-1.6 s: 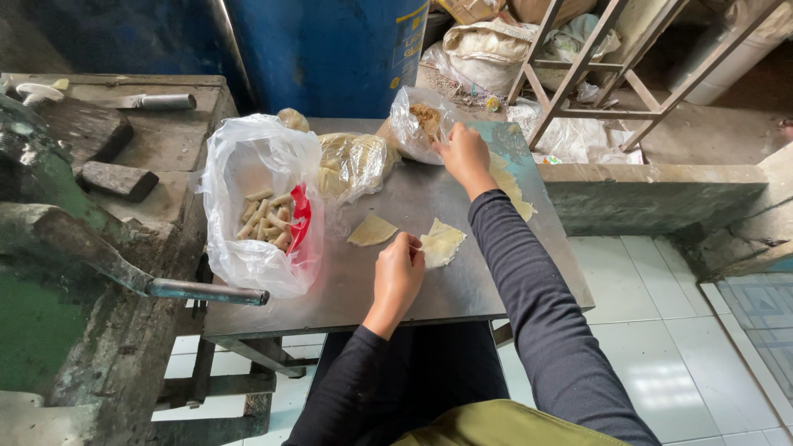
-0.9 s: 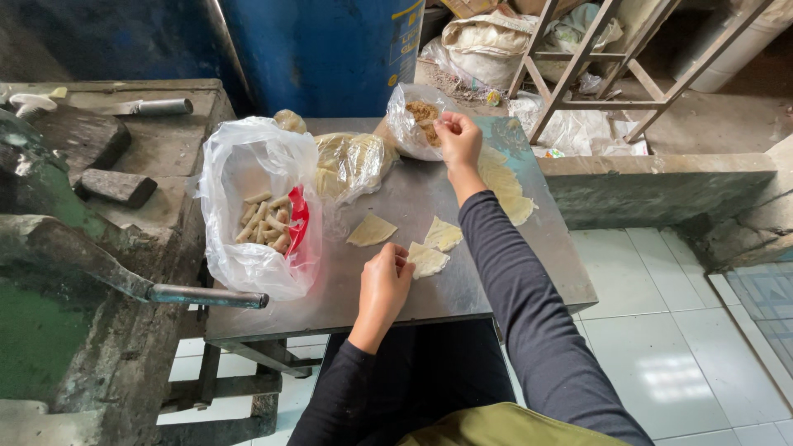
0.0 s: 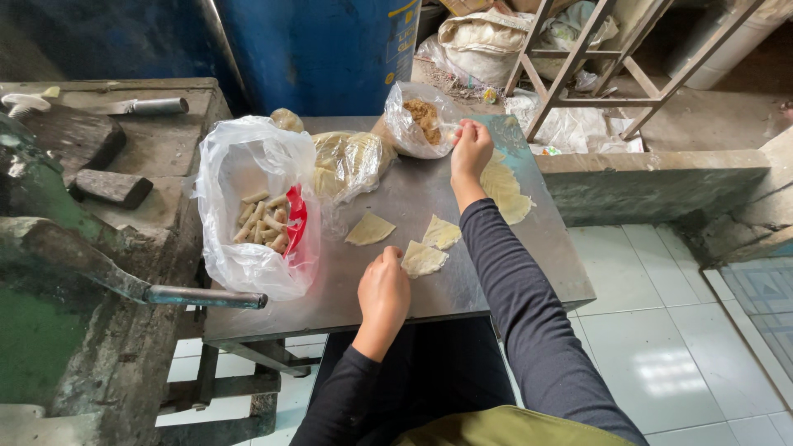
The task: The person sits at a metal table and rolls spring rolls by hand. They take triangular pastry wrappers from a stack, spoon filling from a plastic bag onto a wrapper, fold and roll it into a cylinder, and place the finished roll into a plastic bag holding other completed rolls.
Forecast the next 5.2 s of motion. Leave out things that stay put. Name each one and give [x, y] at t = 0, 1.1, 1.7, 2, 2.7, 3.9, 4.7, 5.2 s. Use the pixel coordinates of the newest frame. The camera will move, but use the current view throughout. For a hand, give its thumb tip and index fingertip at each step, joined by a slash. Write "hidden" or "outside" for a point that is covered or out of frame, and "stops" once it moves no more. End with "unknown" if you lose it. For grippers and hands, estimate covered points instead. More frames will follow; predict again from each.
small clear plastic spoon: [447, 128] [431, 252] [444, 253] [468, 134] hidden hidden hidden hidden
triangular pastry wrapper: [423, 259] [415, 259] [417, 258] [418, 258] [418, 257] [411, 255] [409, 245] [409, 242]
left hand: [400, 270]/[397, 254] [395, 262]/[385, 244] [387, 256]/[388, 245] [394, 260]/[393, 246] [410, 265]/[406, 267] [402, 249]/[400, 248] [403, 248]/[400, 244] [400, 243]/[398, 240]
right hand: [470, 113]/[461, 113] [458, 248]/[449, 246] [481, 253]/[472, 251] [497, 145]/[488, 140] [437, 260]/[443, 256] [413, 251]/[418, 240] [414, 247]/[420, 242] [413, 241]/[416, 237]

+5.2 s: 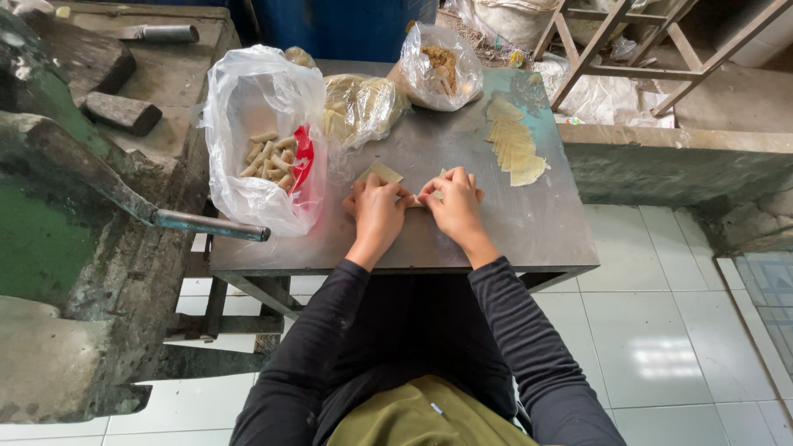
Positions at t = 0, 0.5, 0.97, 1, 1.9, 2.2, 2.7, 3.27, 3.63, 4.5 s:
small clear plastic spoon: hidden hidden hidden hidden [459, 90] [457, 77] [458, 81] [496, 103] [451, 188] [468, 165]
triangular pastry wrapper: [416, 201] [417, 185] [386, 144] [373, 137] hidden hidden hidden hidden hidden hidden
left hand: [408, 200]/[406, 198] [410, 174]/[398, 170] [386, 146]/[372, 149] [371, 141]/[356, 146] [426, 203]/[415, 201] [414, 200]/[408, 195] [413, 198]/[405, 190] [412, 198]/[404, 189] [408, 196]/[403, 187] [415, 197]/[411, 188]
right hand: [420, 200]/[424, 197] [423, 173]/[429, 172] [430, 193]/[435, 189] [428, 192]/[432, 189] [468, 93]/[472, 88] [470, 70]/[470, 67] [482, 57]/[470, 65] [525, 84]/[510, 87] [487, 180]/[475, 182] [508, 168]/[496, 167]

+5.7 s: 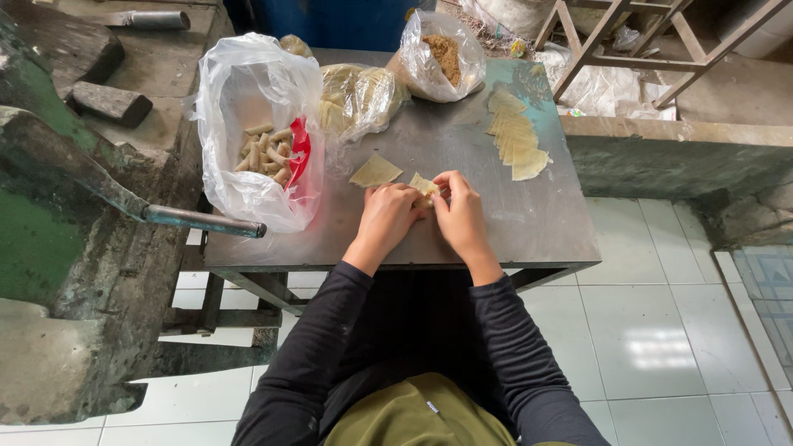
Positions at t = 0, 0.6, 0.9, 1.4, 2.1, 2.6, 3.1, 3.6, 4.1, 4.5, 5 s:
small clear plastic spoon: hidden hidden hidden hidden hidden hidden hidden hidden hidden [448, 83] [458, 54]
triangular pastry wrapper: [424, 187] [423, 188] [421, 185] [420, 181] [418, 178] [419, 175] [414, 167] [267, 117] hidden hidden hidden
triangular pastry wrapper: hidden hidden hidden hidden hidden [529, 164] [522, 161] [515, 158] [439, 188] [444, 190] [440, 195]
left hand: [419, 209]/[418, 206] [413, 193]/[417, 188] [413, 188]/[413, 186] [417, 183]/[409, 182] [414, 181]/[410, 180] [407, 164]/[401, 159] [418, 165]/[409, 159] [280, 124]/[258, 126] [415, 195]/[393, 186] [428, 197]/[418, 194] [428, 201]/[417, 180]
right hand: [435, 192]/[440, 182] [430, 190]/[429, 187] [426, 189]/[431, 181] [424, 182]/[431, 180] [419, 181]/[427, 176] [421, 165]/[426, 163] [483, 133]/[493, 132] [510, 164]/[513, 161] [467, 106]/[462, 106] [445, 91]/[454, 78] [465, 41]/[465, 39]

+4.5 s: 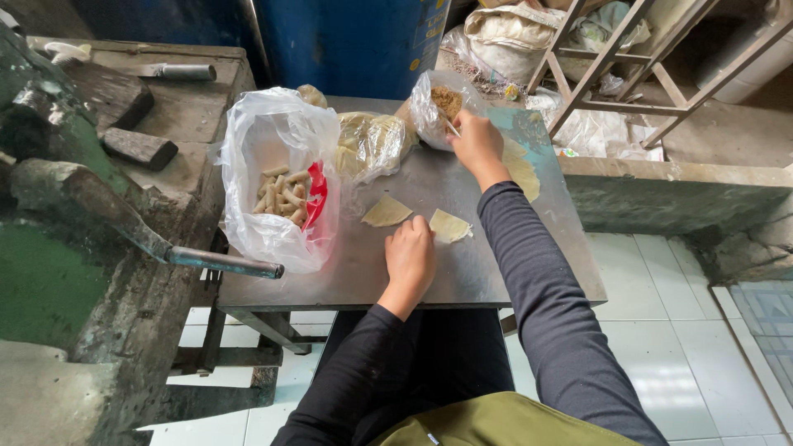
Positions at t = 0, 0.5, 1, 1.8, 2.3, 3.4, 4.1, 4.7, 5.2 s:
small clear plastic spoon: [451, 126] [460, 102] [471, 111] [449, 228] [445, 242] hidden hidden hidden hidden
triangular pastry wrapper: [449, 227] [446, 233] [440, 238] [429, 238] [427, 238] [429, 237] [424, 232] stops
left hand: [433, 234]/[423, 230] [433, 238]/[423, 217] [424, 243]/[412, 221] [404, 239]/[396, 221] [404, 237]/[393, 218] [423, 249]/[419, 245] [417, 246]/[418, 247] [419, 233]/[415, 238] [416, 237]/[413, 233]
right hand: [448, 134]/[456, 122] [467, 90]/[467, 88] [491, 99]/[482, 101] [478, 221]/[468, 222] [473, 244]/[466, 241] [447, 241]/[454, 234] [428, 249]/[427, 238] [430, 231]/[429, 227] [432, 239]/[434, 232]

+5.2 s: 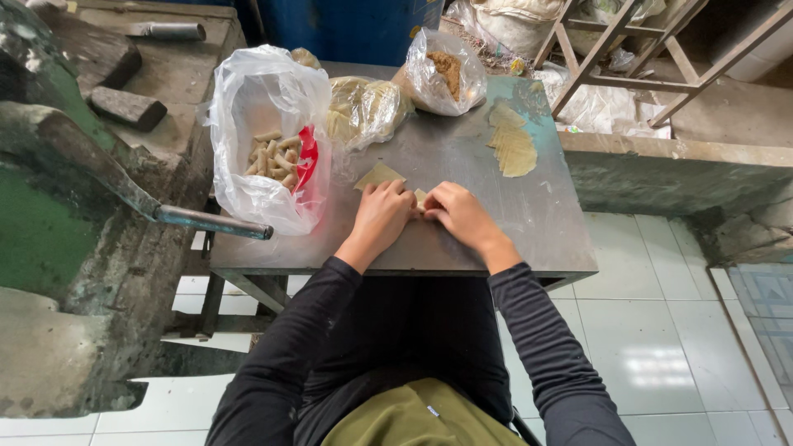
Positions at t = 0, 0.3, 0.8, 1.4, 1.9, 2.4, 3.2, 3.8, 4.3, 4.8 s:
triangular pastry wrapper: [420, 201] [417, 198] [415, 195] [417, 184] [410, 165] hidden hidden hidden hidden hidden
triangular pastry wrapper: hidden hidden hidden hidden hidden [508, 165] [503, 156] [430, 198] [426, 198] [434, 201]
triangular pastry wrapper: hidden hidden hidden hidden hidden hidden hidden [508, 163] [523, 147] [501, 183]
left hand: [412, 209]/[408, 206] [415, 202]/[404, 203] [408, 196]/[405, 195] [408, 168]/[398, 162] [411, 166]/[404, 166] [294, 123]/[276, 109] [489, 162]/[496, 155] [414, 190]/[408, 191] [502, 180]/[514, 158] [429, 182]/[429, 176]
right hand: [428, 212]/[430, 205] [422, 201]/[431, 199] [421, 197]/[428, 194] [419, 172]/[427, 166] [510, 158]/[517, 152] [510, 171]/[509, 164] [522, 126]/[520, 124] [505, 168]/[507, 162] [530, 125]/[528, 126] [505, 170]/[506, 169]

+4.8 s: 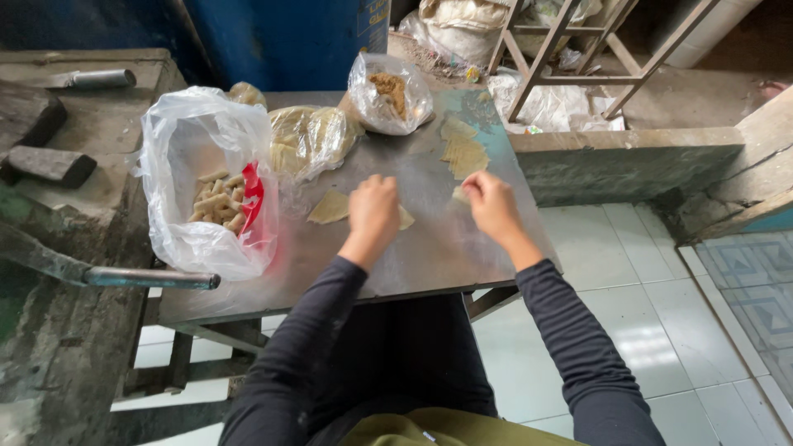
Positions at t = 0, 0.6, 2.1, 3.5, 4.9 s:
small clear plastic spoon: hidden [404, 114] [427, 167] [417, 119] hidden
triangular pastry wrapper: [462, 193] hidden [452, 210] stops
left hand: [393, 199]/[393, 194] [385, 221]/[380, 215] [377, 219]/[370, 205] [389, 220]/[381, 203] [387, 216]/[382, 218]
right hand: [466, 179]/[468, 179] [403, 116]/[411, 109] [465, 156]/[455, 160] [416, 132]/[424, 118] [399, 223]/[394, 215]

